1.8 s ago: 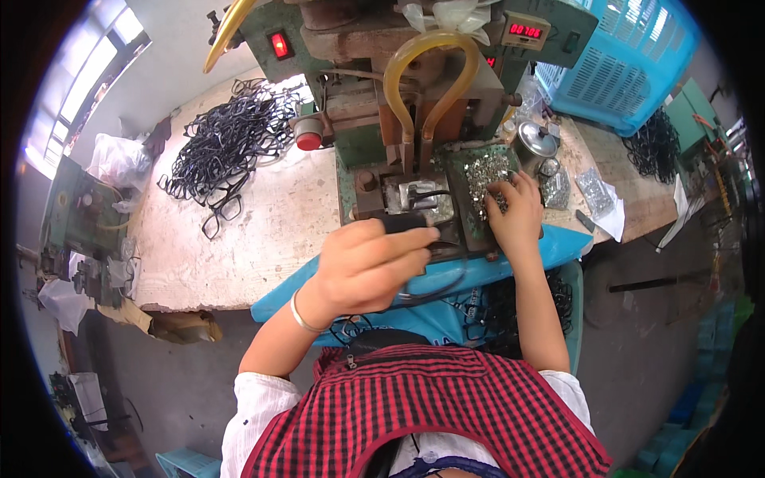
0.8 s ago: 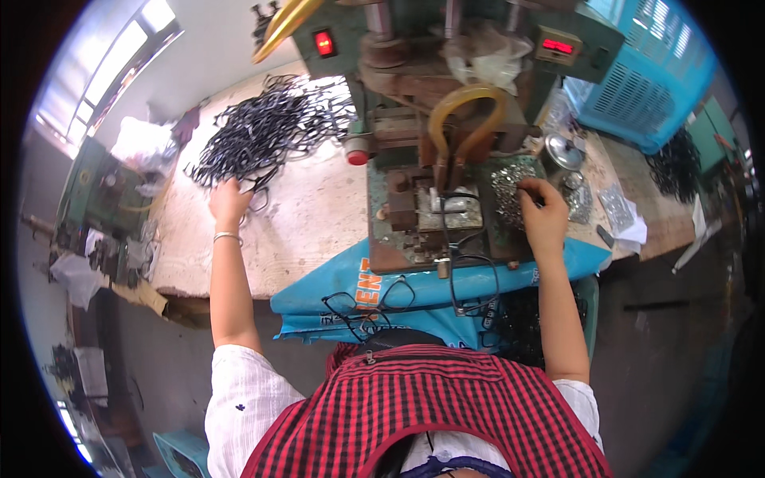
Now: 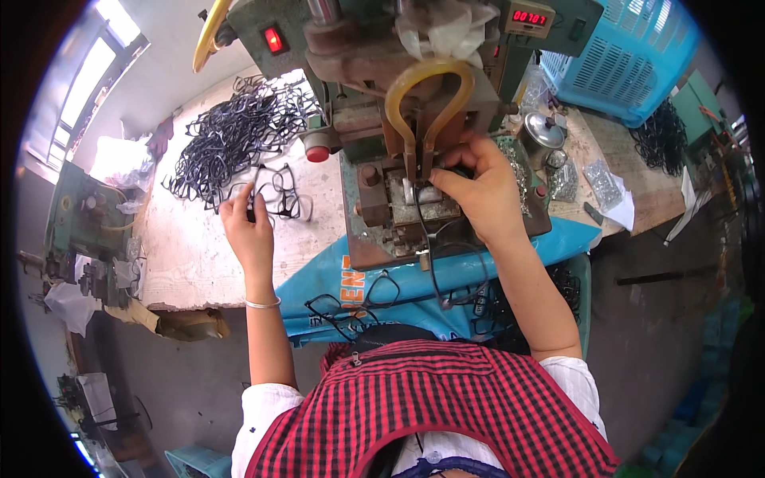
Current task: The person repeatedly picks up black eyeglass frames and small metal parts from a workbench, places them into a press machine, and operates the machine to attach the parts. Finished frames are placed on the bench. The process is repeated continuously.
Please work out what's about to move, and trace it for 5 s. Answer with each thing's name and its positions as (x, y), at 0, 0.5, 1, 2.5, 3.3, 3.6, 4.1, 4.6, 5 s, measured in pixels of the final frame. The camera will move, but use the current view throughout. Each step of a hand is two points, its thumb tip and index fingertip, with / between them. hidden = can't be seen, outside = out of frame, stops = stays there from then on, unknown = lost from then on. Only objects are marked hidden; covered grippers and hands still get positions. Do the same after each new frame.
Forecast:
black eyeglass frame: (263, 191) (379, 234) (449, 249) (431, 238) hidden hidden hidden hidden hidden
black eyeglass frame: hidden (294, 221) (294, 221) (262, 209) (310, 118) (316, 119) (294, 189) (416, 236) (441, 247)
left hand: (259, 196)/(249, 184) (381, 262)/(387, 259) (427, 264)/(441, 256) (239, 215)/(232, 198) (298, 135)/(267, 126) (296, 137)/(268, 131) (285, 177)/(269, 177) (398, 261)/(388, 260) (429, 261)/(436, 258)
right hand: (430, 177)/(443, 139) (453, 190)/(452, 154) (482, 179)/(483, 169) (444, 171)/(450, 146) (423, 179)/(443, 138) (424, 184)/(439, 143) (420, 184)/(427, 173) (506, 191)/(511, 183) (481, 180)/(482, 170)

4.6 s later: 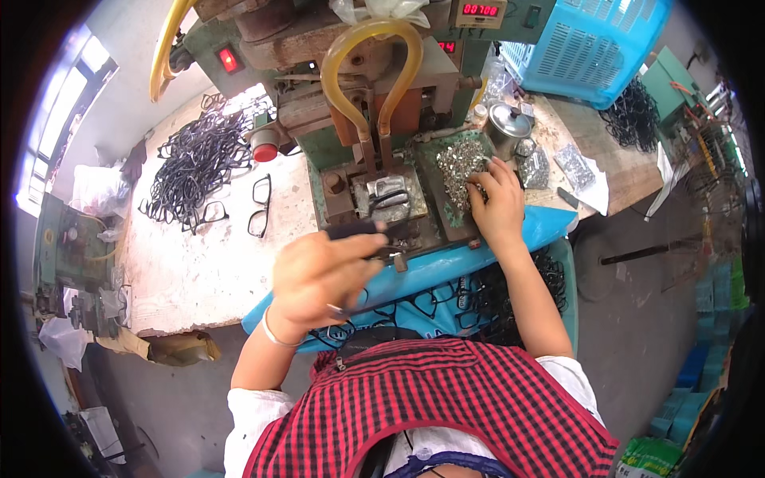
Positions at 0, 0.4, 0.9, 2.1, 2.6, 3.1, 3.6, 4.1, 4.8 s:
black eyeglass frame: (371, 239) (399, 247) (380, 251) (380, 251) hidden hidden hidden hidden hidden
black eyeglass frame: hidden hidden hidden (210, 188) (410, 245) (411, 241) (411, 241) (411, 241) hidden
black eyeglass frame: hidden hidden hidden hidden (256, 212) (256, 212) (262, 209) (271, 199) (311, 217)
left hand: (364, 265)/(353, 265) (397, 262)/(402, 258) (197, 232)/(194, 208) (193, 190)/(264, 137) (402, 204)/(454, 252) (349, 248)/(371, 259) (269, 202)/(259, 201) (263, 199)/(263, 199) (322, 231)/(311, 223)
right hand: (471, 183)/(475, 175) (445, 176)/(445, 165) (468, 157)/(469, 150) (381, 186)/(392, 142) (471, 177)/(477, 171) (454, 163)/(456, 157) (460, 163)/(456, 158) (403, 175)/(403, 155) (419, 187)/(414, 156)

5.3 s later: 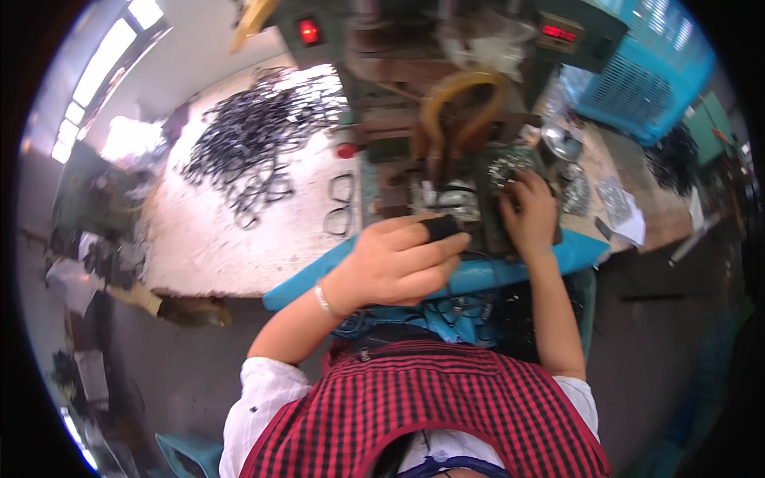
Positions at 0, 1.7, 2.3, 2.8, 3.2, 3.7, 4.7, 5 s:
black eyeglass frame: (460, 245) (402, 307) hidden hidden hidden hidden hidden hidden
black eyeglass frame: hidden (347, 200) (464, 256) (461, 253) (461, 253) (461, 253) hidden hidden
black eyeglass frame: hidden hidden (253, 211) (253, 211) (239, 187) (311, 175) (465, 250) (462, 252)
left hand: (444, 266)/(453, 262) (352, 172)/(374, 154) (447, 228)/(472, 253) (235, 199)/(241, 184) (235, 188)/(234, 185) (296, 181)/(291, 180) (446, 262)/(454, 256) (255, 157)/(253, 151)
right hand: (507, 196)/(511, 190) (458, 196)/(465, 152) (518, 198)/(521, 194) (520, 190)/(523, 183) (528, 212)/(531, 204) (452, 182)/(468, 146) (520, 195)/(524, 192) (529, 190)/(532, 185)

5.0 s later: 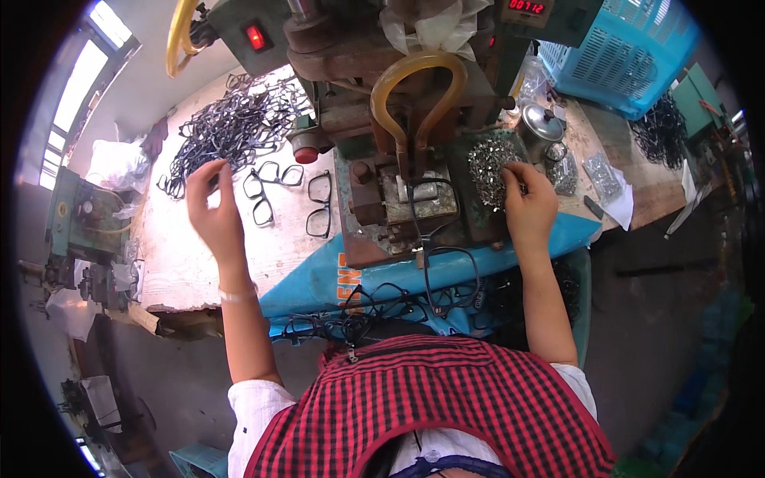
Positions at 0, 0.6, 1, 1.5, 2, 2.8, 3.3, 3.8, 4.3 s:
black eyeglass frame: (257, 200) (275, 181) (278, 177) (411, 237) (433, 250) (438, 240) (438, 240) hidden hidden
black eyeglass frame: (280, 174) (280, 174) (280, 174) (280, 174) (280, 174) (282, 181) (275, 178) (304, 125) (306, 151)
left hand: (226, 171)/(224, 165) (272, 185)/(272, 186) (275, 189)/(260, 184) (395, 253)/(406, 250) (400, 261)/(411, 259) (284, 193)/(281, 188) (274, 191)/(268, 183) (295, 147)/(279, 135) (310, 177)/(285, 159)
right hand: (508, 173)/(512, 167) (455, 173)/(455, 158) (420, 172)/(434, 131) (484, 181)/(490, 162) (501, 187)/(505, 181) (511, 193)/(513, 184) (424, 167)/(434, 131) (410, 175)/(417, 133) (415, 175)/(425, 125)

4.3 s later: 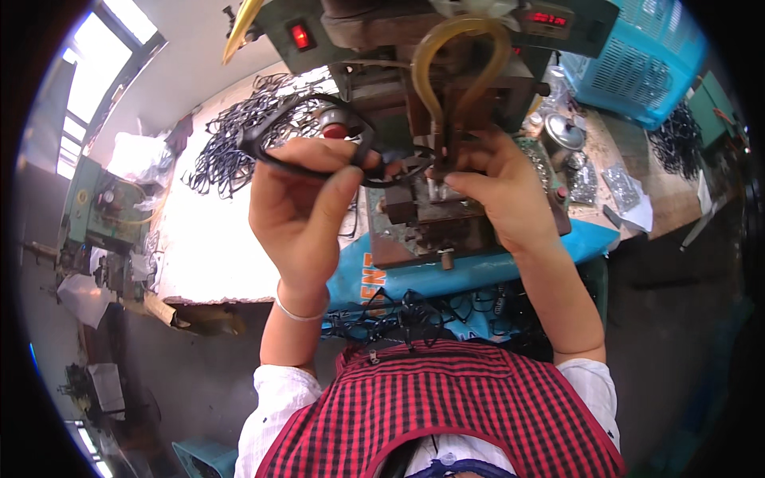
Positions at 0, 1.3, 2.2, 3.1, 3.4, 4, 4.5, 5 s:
black eyeglass frame: (347, 146) (467, 241) (467, 241) hidden hidden hidden hidden hidden
black eyeglass frame: (345, 206) (345, 206) (350, 195) (382, 241) (321, 188) (462, 241) stops
small tangle of black eyeglass frames: hidden hidden hidden hidden hidden hidden (291, 129) (334, 117)
bunch of black eyeglass frames: (394, 318) (401, 322) (447, 312) stops
left hand: (349, 172)/(327, 152) (368, 356)/(351, 315) (351, 205)/(340, 195) (402, 231)/(389, 231) (330, 185)/(307, 179) (456, 254)/(452, 257) (400, 234)/(397, 228) (358, 129)/(354, 118)
right hand: (445, 178)/(454, 130) (529, 184)/(531, 177) (469, 173)/(468, 153) (469, 198)/(473, 152) (447, 186)/(457, 175) (525, 187)/(531, 182) (536, 184)/(538, 178) (532, 189)/(531, 181)

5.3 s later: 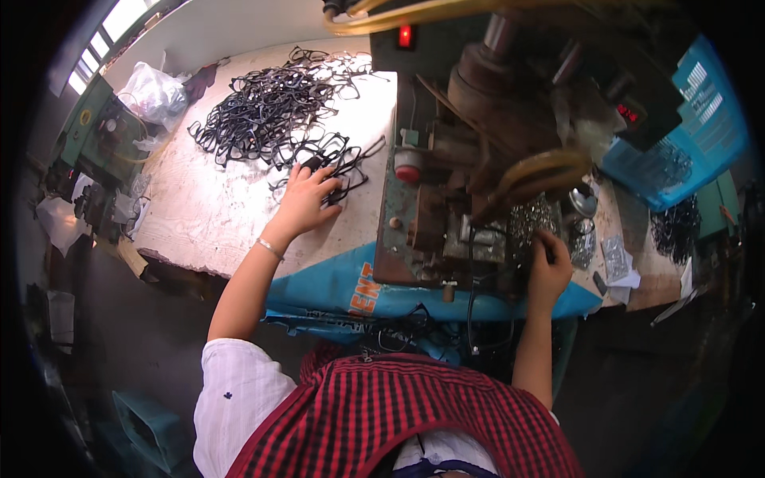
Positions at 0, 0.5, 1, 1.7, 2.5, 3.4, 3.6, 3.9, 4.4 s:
black eyeglass frame: hidden (274, 198) (282, 200) (396, 132) (485, 291) (482, 286) stops
small tangle of black eyeglass frames: (329, 165) (325, 183) stops
bunch of black eyeglass frames: (412, 332) (412, 332) (412, 332) (412, 332) (412, 332) (456, 341) (503, 360) hidden hidden
left hand: (337, 204)/(339, 185) (300, 189)/(298, 190) (312, 177)/(295, 183) (391, 160)/(365, 144) (464, 295)/(473, 298) (458, 352)/(438, 323) (493, 391)/(505, 357) (373, 274)/(366, 275) (310, 170)/(313, 156)
right hand: (537, 242)/(538, 233) (533, 241)/(536, 236) (493, 216)/(517, 192) (473, 220)/(499, 186) (537, 251)/(542, 247) (545, 235)/(547, 226) (548, 235)/(548, 225) (545, 255)/(546, 245) (481, 214)/(499, 175)

